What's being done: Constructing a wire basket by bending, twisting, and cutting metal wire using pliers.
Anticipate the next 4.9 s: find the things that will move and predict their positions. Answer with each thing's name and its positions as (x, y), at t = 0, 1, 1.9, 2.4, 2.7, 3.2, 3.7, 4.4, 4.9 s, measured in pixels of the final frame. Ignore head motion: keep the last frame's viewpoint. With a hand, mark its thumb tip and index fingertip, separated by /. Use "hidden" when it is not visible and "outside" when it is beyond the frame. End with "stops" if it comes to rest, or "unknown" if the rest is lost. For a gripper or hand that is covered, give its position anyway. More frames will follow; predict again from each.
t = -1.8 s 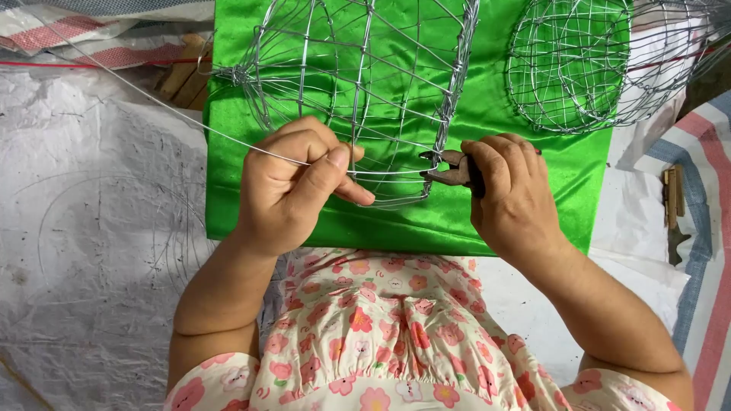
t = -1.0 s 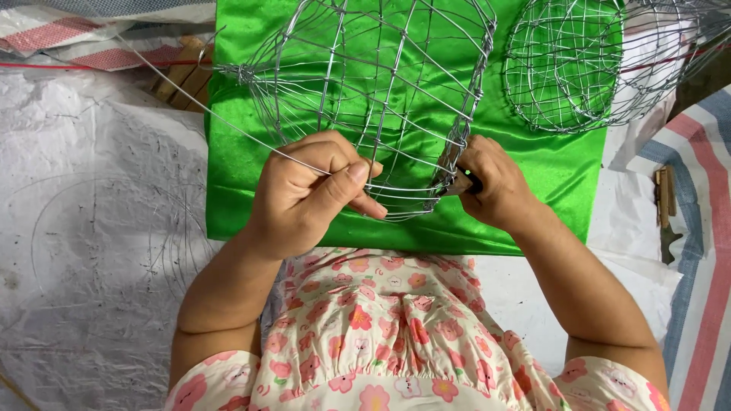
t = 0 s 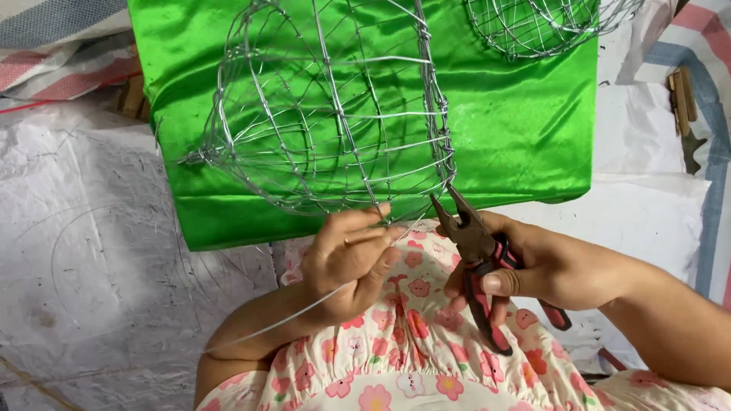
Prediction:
wide silver wire basket with a loose wire end: (333, 108) (356, 101) (345, 108) (350, 108) (350, 109) (331, 97) (300, 97) (314, 87) (319, 88)
pliers with red and black handles: (485, 256) (470, 253) (474, 258) (472, 251) (479, 252) (489, 246) (492, 219) (457, 170) (454, 173)
left hand: (396, 255)/(389, 248) (431, 237)/(427, 228) (426, 227)/(421, 222) (430, 233)/(428, 224) (427, 227)/(424, 222) (374, 226)/(376, 220) (329, 217)/(340, 222) (357, 210)/(369, 199) (357, 206)/(372, 199)
right hand: (486, 286)/(446, 235) (466, 245)/(441, 268) (475, 253)/(446, 249) (464, 243)/(447, 242) (473, 246)/(456, 252) (483, 248)/(470, 251) (483, 234)/(466, 218) (443, 170)/(473, 133) (433, 169)/(465, 135)

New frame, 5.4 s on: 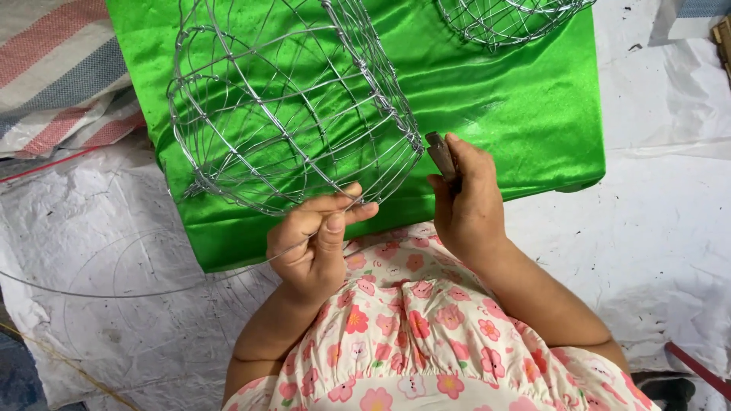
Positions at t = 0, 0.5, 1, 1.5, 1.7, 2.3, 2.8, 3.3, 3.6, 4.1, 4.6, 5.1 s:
wide silver wire basket with a loose wire end: (291, 103) (298, 108) (288, 103) (289, 109) (283, 110) (281, 114) (281, 119) (280, 119) (277, 122) (288, 122) (262, 140) (243, 158)
pliers with red and black handles: (449, 169) (446, 169) (440, 175) (474, 167) (476, 175) (443, 174) (446, 178) (447, 177) (446, 177) (439, 188) (491, 178) (503, 200)
left hand: (334, 216)/(346, 212) (346, 218)/(359, 211) (332, 214)/(348, 206) (303, 223)/(320, 222) (294, 223)/(309, 225) (305, 230)/(304, 241) (303, 237)/(303, 244) (302, 238)/(299, 248) (296, 240)/(299, 246) (261, 239)/(288, 237) (273, 219)/(260, 231) (142, 72)/(146, 87)
right hand: (431, 172)/(452, 135) (429, 159)/(449, 129) (421, 184)/(426, 155) (450, 180)/(453, 147) (459, 190)/(458, 150) (450, 188)/(435, 149) (458, 194)/(438, 152) (463, 186)/(440, 152) (449, 190)/(436, 157) (426, 194)/(421, 168) (495, 199)/(478, 169) (503, 232)/(487, 208)

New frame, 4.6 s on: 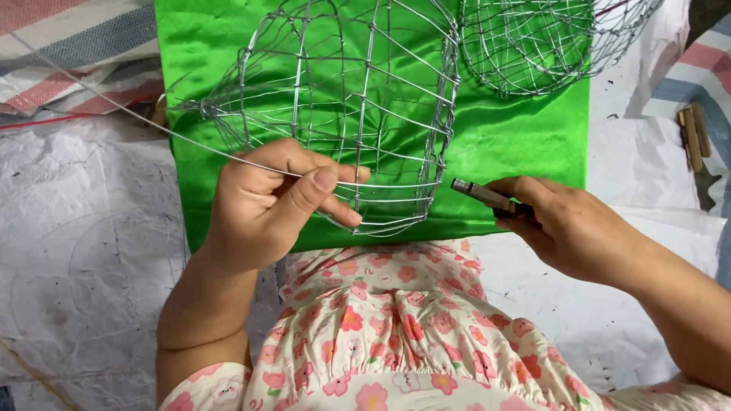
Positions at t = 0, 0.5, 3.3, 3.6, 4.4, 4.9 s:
wide silver wire basket with a loose wire end: (343, 114) (328, 123) (391, 144) (390, 163) (384, 151) (377, 151)
pliers with red and black handles: (505, 204) (511, 227) hidden (622, 359) hidden hidden
left hand: (333, 185)/(317, 195) (280, 30)/(273, 44) (517, 209)/(515, 190) (513, 201)/(506, 178) (495, 177)/(490, 166) (479, 189)/(484, 164)
right hand: (506, 223)/(494, 195) (507, 256)/(495, 232) unknown

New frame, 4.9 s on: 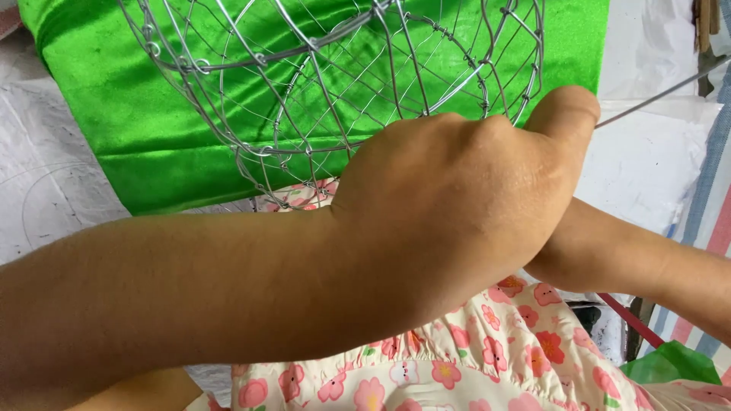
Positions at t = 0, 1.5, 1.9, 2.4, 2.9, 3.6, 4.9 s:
wide silver wire basket with a loose wire end: (343, 71) (278, 61) (276, 64) (280, 11) (266, 14) outside outside
pliers with red and black handles: hidden (506, 208) (503, 204) (490, 196) (522, 132) (451, 68) (529, 168)
left hand: (510, 172)/(528, 143) (543, 93)/(560, 67) (564, 81)/(579, 59) (558, 73)/(601, 33) outside outside (306, 207)/(270, 200)
right hand: (576, 230)/(573, 223) (479, 239)/(482, 223) (482, 231)/(487, 220) (480, 226)/(455, 203) (496, 157)/(483, 106) (439, 91)/(460, 38) (363, 115)/(358, 94)

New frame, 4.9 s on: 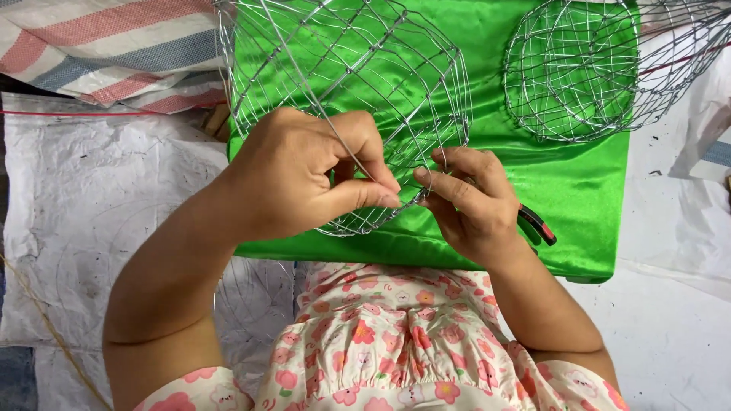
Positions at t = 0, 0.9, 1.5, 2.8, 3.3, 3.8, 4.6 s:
left hand: (389, 202)/(377, 189) (409, 151)/(376, 140) (402, 144)/(371, 133) (389, 128)/(366, 116) (375, 118)/(358, 128) (386, 104)/(370, 118) (387, 111)/(366, 128)
right hand: (418, 189)/(418, 173) (409, 198)/(412, 181) (406, 193)/(409, 177) (420, 181)/(425, 163) (414, 183)/(411, 163) (400, 190)/(408, 170) (396, 196)/(407, 174)

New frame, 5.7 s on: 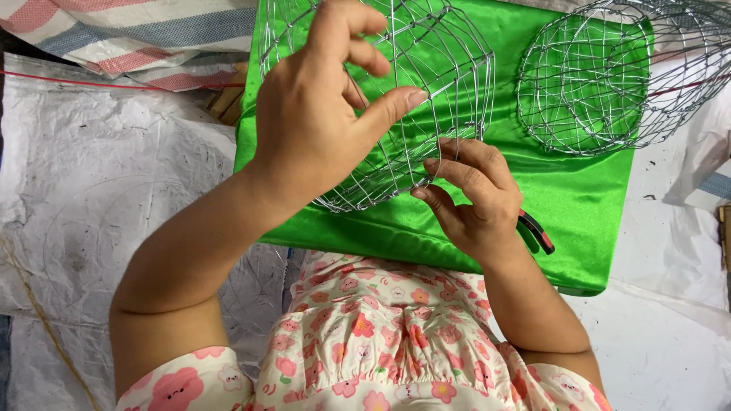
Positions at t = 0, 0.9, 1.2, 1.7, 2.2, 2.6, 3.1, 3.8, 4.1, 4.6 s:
wide silver wire basket with a loose wire end: (379, 94) (386, 95) (386, 96) (389, 102) (392, 122) (395, 124) (403, 126) (399, 127) (399, 128) (391, 137)
pliers with red and black handles: (525, 225) (525, 225) (525, 225) (525, 225) (525, 225) (513, 210) (538, 224) (531, 231) (531, 231) (512, 230)
left hand: (417, 97)/(374, 23) (395, 142)/(386, 117) (393, 125)/(377, 117) (386, 121)/(367, 124) (356, 133)/(337, 134) (357, 137)/(337, 141) (375, 151)/(363, 126) (397, 163)/(380, 163) (403, 175)/(377, 170) (406, 190)/(370, 187)
right hand: (411, 188)/(429, 163) (410, 189)/(426, 163) (408, 192)/(422, 164) (432, 167)/(431, 159) (509, 186)/(534, 158) (489, 226)/(519, 200) (509, 238)/(518, 228) (512, 253)/(508, 241) (516, 259)/(499, 236) (502, 259)/(491, 248)

